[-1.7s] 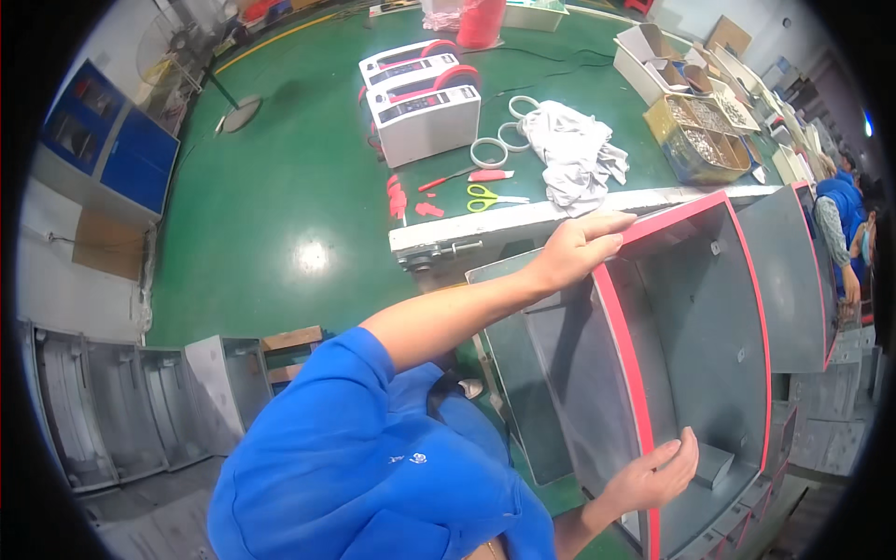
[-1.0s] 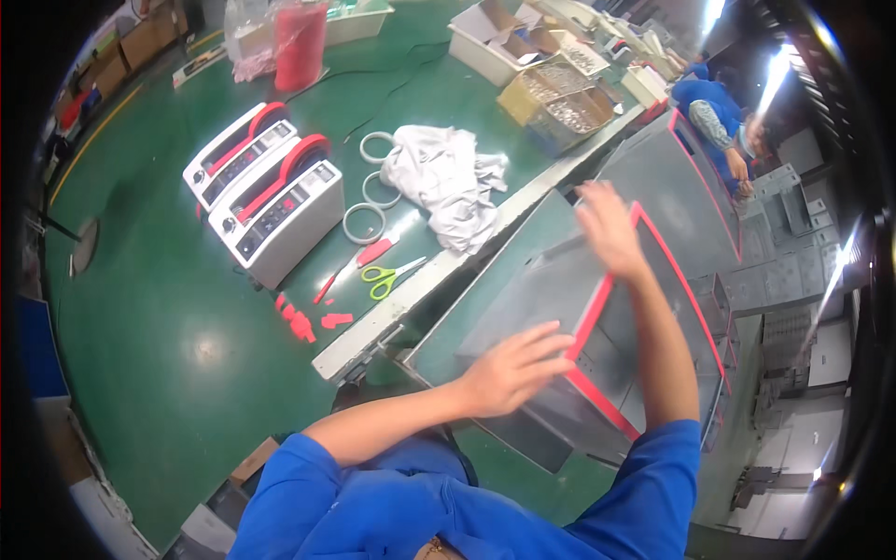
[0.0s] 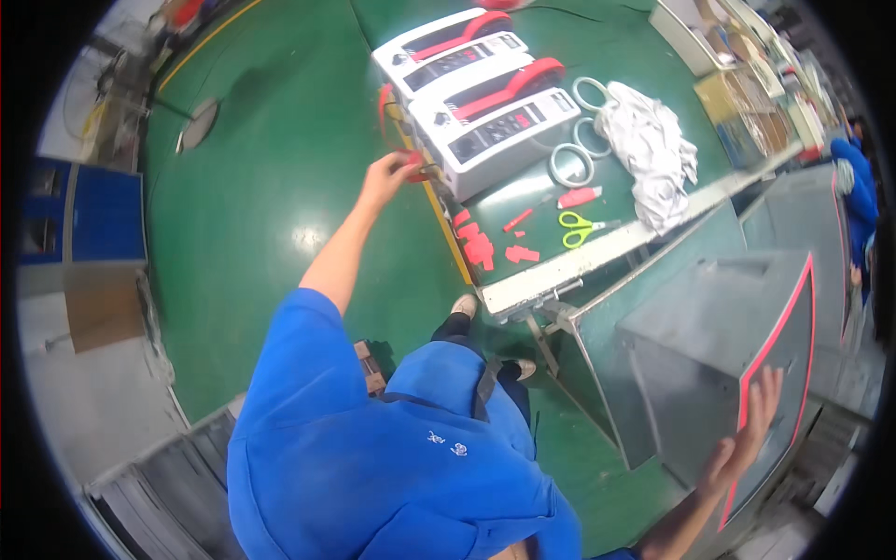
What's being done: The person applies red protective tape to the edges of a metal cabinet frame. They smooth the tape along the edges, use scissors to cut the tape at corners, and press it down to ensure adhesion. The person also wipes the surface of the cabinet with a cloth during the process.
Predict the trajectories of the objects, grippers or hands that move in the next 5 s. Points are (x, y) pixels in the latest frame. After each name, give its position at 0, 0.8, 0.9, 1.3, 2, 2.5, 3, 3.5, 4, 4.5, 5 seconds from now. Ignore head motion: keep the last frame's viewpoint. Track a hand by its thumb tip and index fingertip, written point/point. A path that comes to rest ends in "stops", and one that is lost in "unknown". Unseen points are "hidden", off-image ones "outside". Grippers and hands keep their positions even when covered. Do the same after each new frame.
strip of red tape: (412, 168) (575, 542) (585, 552) (671, 541) (763, 486) (772, 478) (764, 485) stops
left hand: (412, 169)/(408, 165) (563, 534)/(580, 529) (568, 540)/(583, 534) (645, 513)/(651, 509) (713, 504)/(719, 501) (709, 528)/(707, 530) (699, 535)/(696, 536) stops
right hand: (727, 433)/(757, 378) (580, 544)/(585, 543) (594, 556)/(596, 557) (679, 559)/(681, 558) (787, 465)/(789, 464) (798, 437)/(798, 433) (794, 439)/(794, 434) stops

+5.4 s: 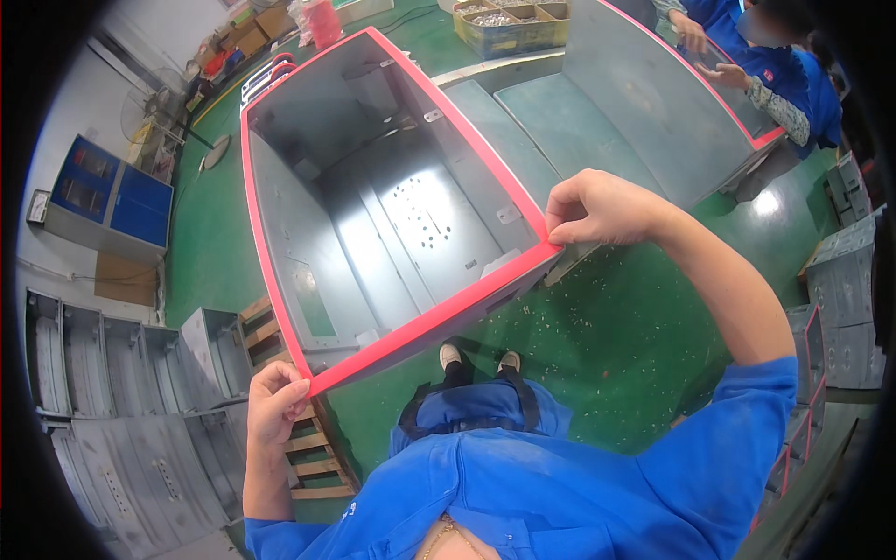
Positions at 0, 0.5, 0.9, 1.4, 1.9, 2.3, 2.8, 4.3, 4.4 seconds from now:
strip of red tape: (434, 318) (438, 317) (439, 319) (412, 329) (398, 335) (397, 337) (394, 340) (404, 330) (403, 330)
left hand: (303, 383)/(294, 387) (308, 385)/(296, 388) (312, 387)/(298, 390) (315, 381)/(307, 387) (318, 371)/(314, 376) (320, 374)/(314, 382) (320, 378)/(316, 384) (324, 394)/(323, 375) (327, 396)/(326, 375)
right hand: (560, 238)/(563, 234) (567, 237)/(563, 234) (565, 239)/(563, 235) (566, 235)/(570, 234) (578, 222)/(581, 219) (580, 220)/(584, 219) (581, 222)/(586, 218) (573, 230)/(573, 233) (576, 228)/(574, 231)

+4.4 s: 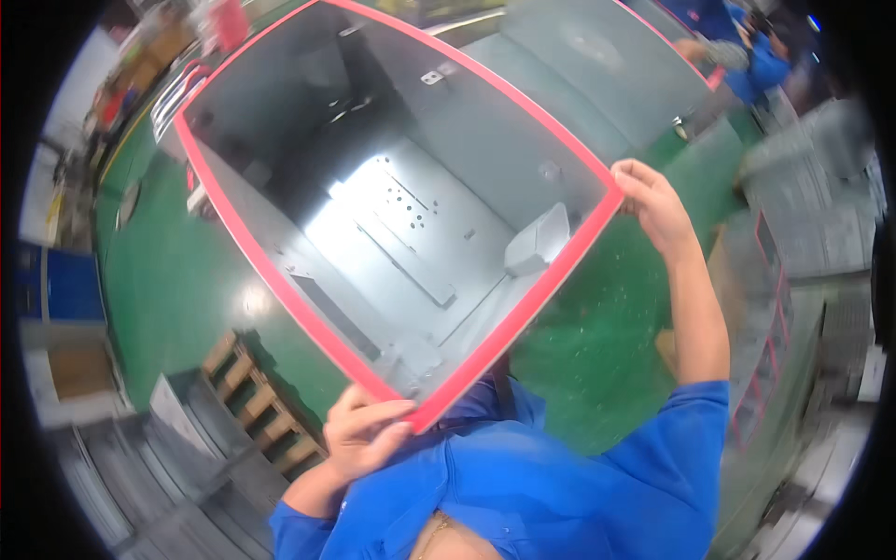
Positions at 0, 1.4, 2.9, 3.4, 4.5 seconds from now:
gray metal cabinet with red-taped rim: (399, 217) (382, 207) (329, 174) (375, 170) (363, 177)
strip of red tape: (522, 311) (544, 291) (678, 127) stops
left hand: (409, 425)/(404, 401) (420, 421)/(438, 408) (248, 302)/(247, 291) (179, 123)/(177, 102) (195, 102)/(217, 89)
right hand: (620, 174)/(612, 178) (490, 385)/(463, 361) (383, 411)/(468, 389) (596, 178)/(650, 187) (386, 442)/(468, 426)

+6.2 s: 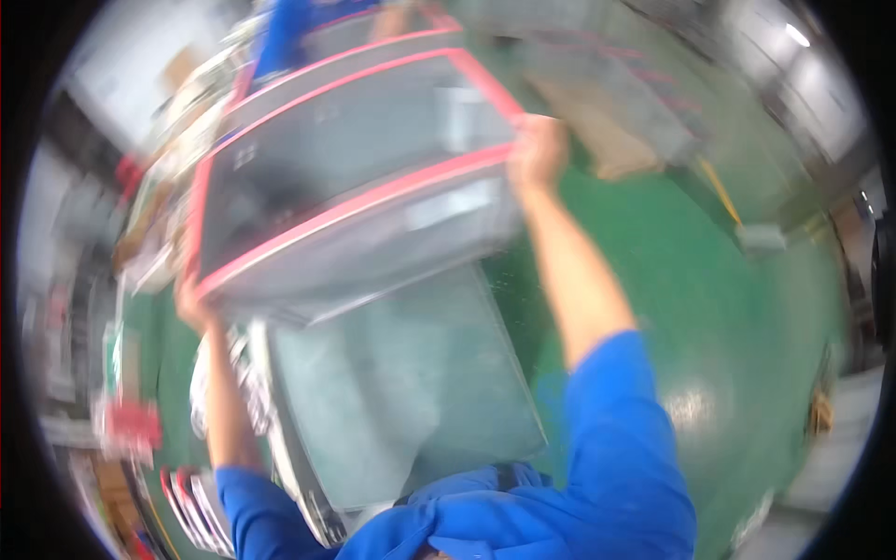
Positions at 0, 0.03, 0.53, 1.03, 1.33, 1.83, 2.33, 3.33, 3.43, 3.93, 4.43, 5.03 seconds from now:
gray metal cabinet with red-taped rim: (357, 196) (344, 203) (333, 207) (326, 211) (271, 248) (264, 266) (289, 319) (333, 291) (322, 303) (301, 306) (313, 301) (318, 300)
small blade with red handle: (259, 477) (259, 477) (259, 477) (259, 477) (259, 477) (259, 477) (259, 477) (258, 472) (261, 467) (247, 368) (276, 348) (264, 337)
left hand: (183, 291)/(180, 274) (185, 287)/(180, 269) (193, 269)/(196, 257) (208, 250)/(211, 233) (214, 260)/(216, 245) (276, 321)/(250, 302) (290, 384)/(281, 371) (272, 479)/(260, 475) (274, 477)/(262, 473) (250, 371)/(255, 363) (278, 347)/(285, 352) (266, 337)/(273, 341)
right hand: (492, 122)/(487, 121) (497, 122)/(490, 120) (531, 131)/(523, 116) (500, 230)/(510, 200) (292, 240)/(281, 213) (267, 216)/(293, 213) (357, 303)/(386, 316) (372, 268)/(385, 283) (355, 280)/(373, 298) (328, 296)/(352, 311) (336, 307)/(356, 319) (340, 306)/(358, 319)

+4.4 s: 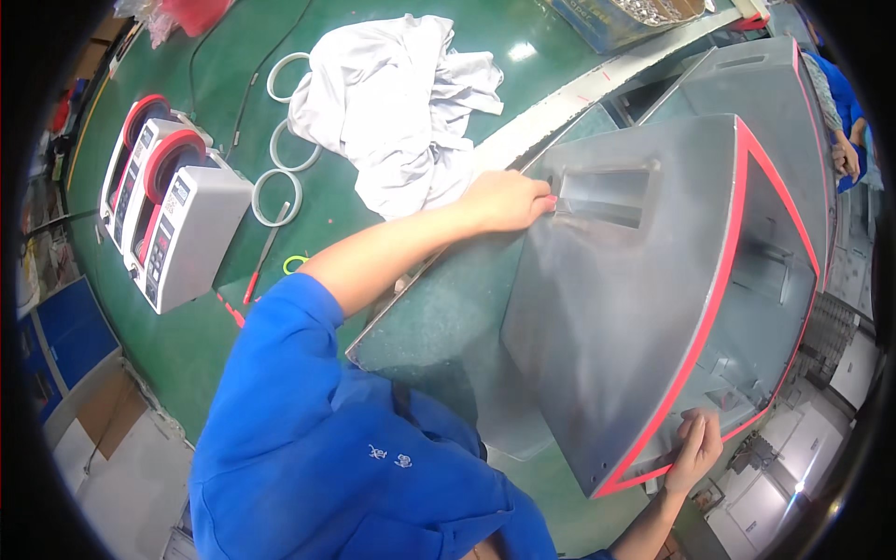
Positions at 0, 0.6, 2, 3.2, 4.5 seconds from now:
gray metal cabinet with red-taped rim: (665, 301) (663, 299) (673, 305) (688, 389) (655, 471)
small blade with red handle: (552, 203) (560, 177) (615, 209) (528, 400) (611, 489)
left hand: (553, 205)/(537, 201) (559, 178)/(547, 179) (611, 210)/(613, 212) (517, 406)/(528, 389) (631, 485)/(617, 481)
right hand: (702, 415)/(686, 419) (703, 417)/(687, 421) (702, 409)/(692, 410) (706, 449)/(695, 448) (605, 489)/(607, 478)

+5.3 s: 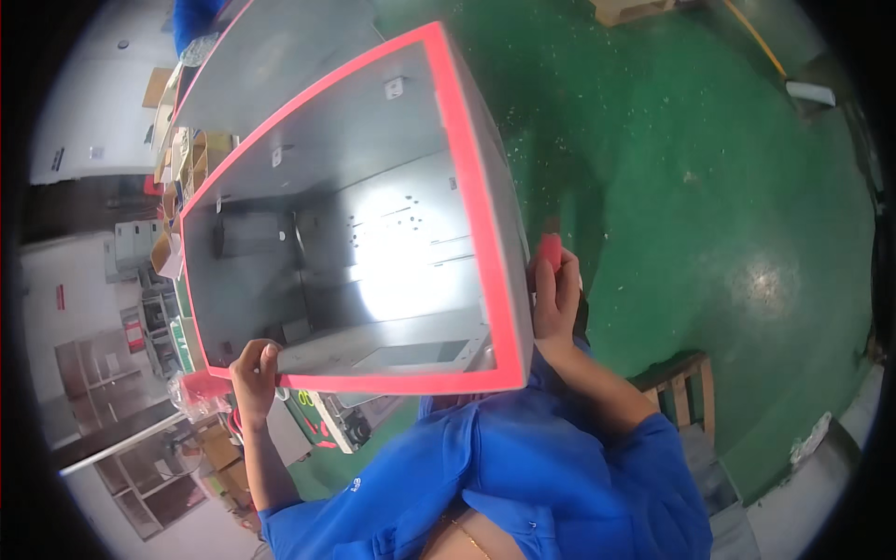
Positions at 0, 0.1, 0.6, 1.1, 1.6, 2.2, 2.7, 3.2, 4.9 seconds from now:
gray metal cabinet with red-taped rim: (357, 231) (371, 234) (394, 226) (389, 238) (393, 235) (393, 229) (390, 229) (390, 236) (391, 242)
small blade with red handle: (550, 249) (557, 236) (518, 169) (500, 138) (498, 138) (493, 133) (501, 147) stops
left hand: (274, 347)/(273, 351) (281, 350)/(273, 332) (354, 348)/(323, 309) (342, 345)/(320, 314) (342, 344)/(325, 316) (346, 336)/(332, 309) (342, 334)/(331, 309) stops
right hand: (542, 263)/(542, 249) (551, 248)/(548, 238) (524, 170)/(522, 176) (507, 143)/(509, 136) (509, 146)/(503, 142) (501, 138)/(498, 133) (509, 155)/(506, 147) stops

